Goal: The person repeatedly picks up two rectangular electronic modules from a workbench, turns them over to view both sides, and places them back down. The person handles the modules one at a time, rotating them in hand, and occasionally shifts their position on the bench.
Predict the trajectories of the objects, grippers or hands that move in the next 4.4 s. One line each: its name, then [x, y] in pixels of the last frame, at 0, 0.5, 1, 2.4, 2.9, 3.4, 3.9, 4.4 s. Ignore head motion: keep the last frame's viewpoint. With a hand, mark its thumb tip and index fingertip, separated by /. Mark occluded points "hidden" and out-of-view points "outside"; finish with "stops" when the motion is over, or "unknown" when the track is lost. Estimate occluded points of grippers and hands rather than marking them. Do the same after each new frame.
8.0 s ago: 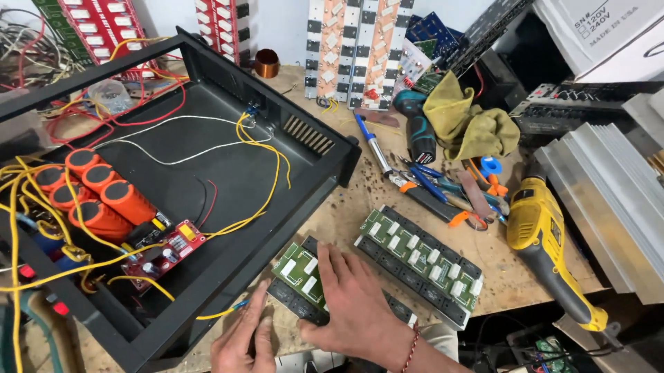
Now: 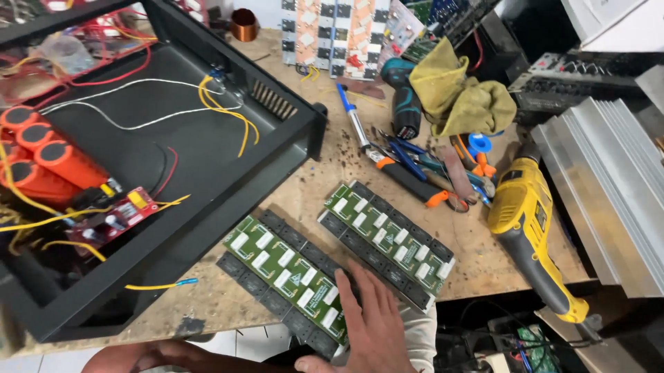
green circuit board module with white resistors and black transistors: [292, 282] [286, 280] [287, 286] [300, 326] [304, 313] [320, 290] [394, 298] [411, 296]
right hand: [305, 349]/[337, 268] [301, 340]/[332, 265] [294, 360]/[338, 269] [344, 337]/[330, 322] [343, 328]/[348, 302] [344, 357]/[349, 314] [406, 319]/[420, 278] [421, 315]/[420, 282]

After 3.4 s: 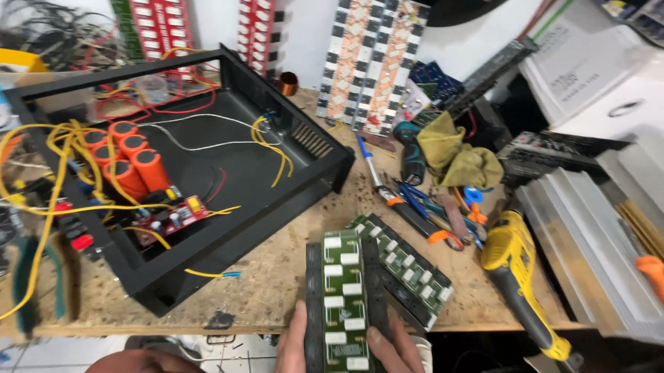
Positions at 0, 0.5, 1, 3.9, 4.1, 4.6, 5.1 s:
green circuit board module with white resistors and black transistors: [344, 306] [413, 310] [428, 309] [293, 283] stops
left hand: [330, 344]/[299, 303] [387, 289]/[443, 307] [394, 285]/[445, 300] unknown
right hand: [367, 362]/[371, 326] [429, 318]/[437, 292] [440, 318]/[437, 295] [453, 305]/[476, 283] [452, 320]/[478, 264] [424, 330]/[462, 271] [431, 329]/[465, 269]

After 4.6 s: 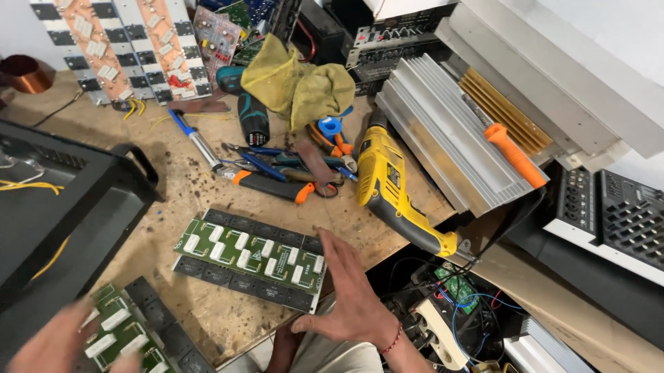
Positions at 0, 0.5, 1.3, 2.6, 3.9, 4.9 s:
left hand: [150, 320]/[113, 275] [195, 254]/[188, 211] [189, 249]/[184, 224] [229, 300]/[264, 216] [227, 296]/[252, 214] [205, 293]/[230, 202]
right hand: [295, 327]/[321, 233] [298, 325]/[322, 231] [301, 320]/[325, 230] [295, 324]/[323, 230] [289, 311]/[320, 228] [290, 311]/[321, 227]

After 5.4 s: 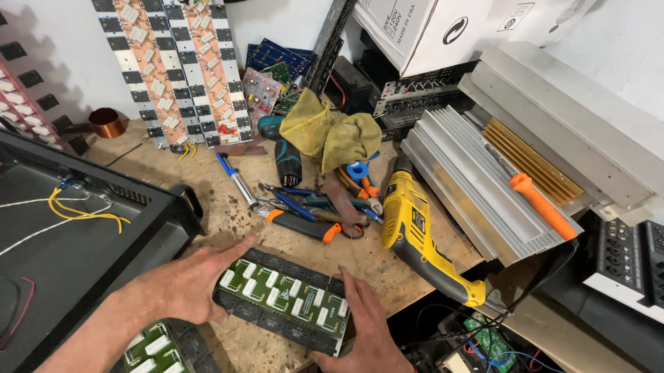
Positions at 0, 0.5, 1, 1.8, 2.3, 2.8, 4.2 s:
green circuit board module with white resistors and black transistors: [282, 298] [282, 297] [283, 298] [282, 300] [282, 300] [282, 301] [283, 324]
left hand: [227, 321]/[255, 234] [229, 322]/[253, 232] [229, 321]/[252, 231] [237, 325]/[265, 239] [233, 327]/[261, 233] [241, 330]/[266, 240] [220, 295]/[293, 249]
right hand: [308, 348]/[340, 265] [307, 349]/[341, 265] [308, 346]/[341, 265] [306, 354]/[339, 269] [306, 350]/[338, 270] [312, 369]/[341, 268] [342, 361]/[356, 319]

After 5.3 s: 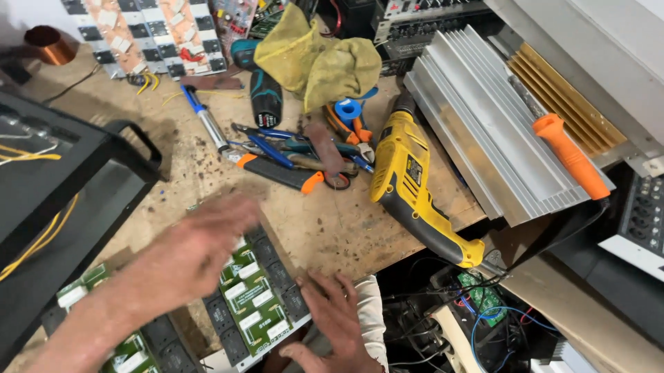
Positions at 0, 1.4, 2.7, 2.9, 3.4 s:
green circuit board module with white resistors and black transistors: [247, 294] [246, 278] [234, 267] stops
left hand: [219, 248]/[265, 215] [251, 233]/[269, 249] [195, 255]/[172, 242] [193, 257]/[169, 242] [191, 265]/[168, 235]
right hand: [283, 339]/[303, 289] [299, 312]/[295, 274] [244, 240]/[250, 202] [244, 240]/[251, 197] [244, 240]/[246, 199]

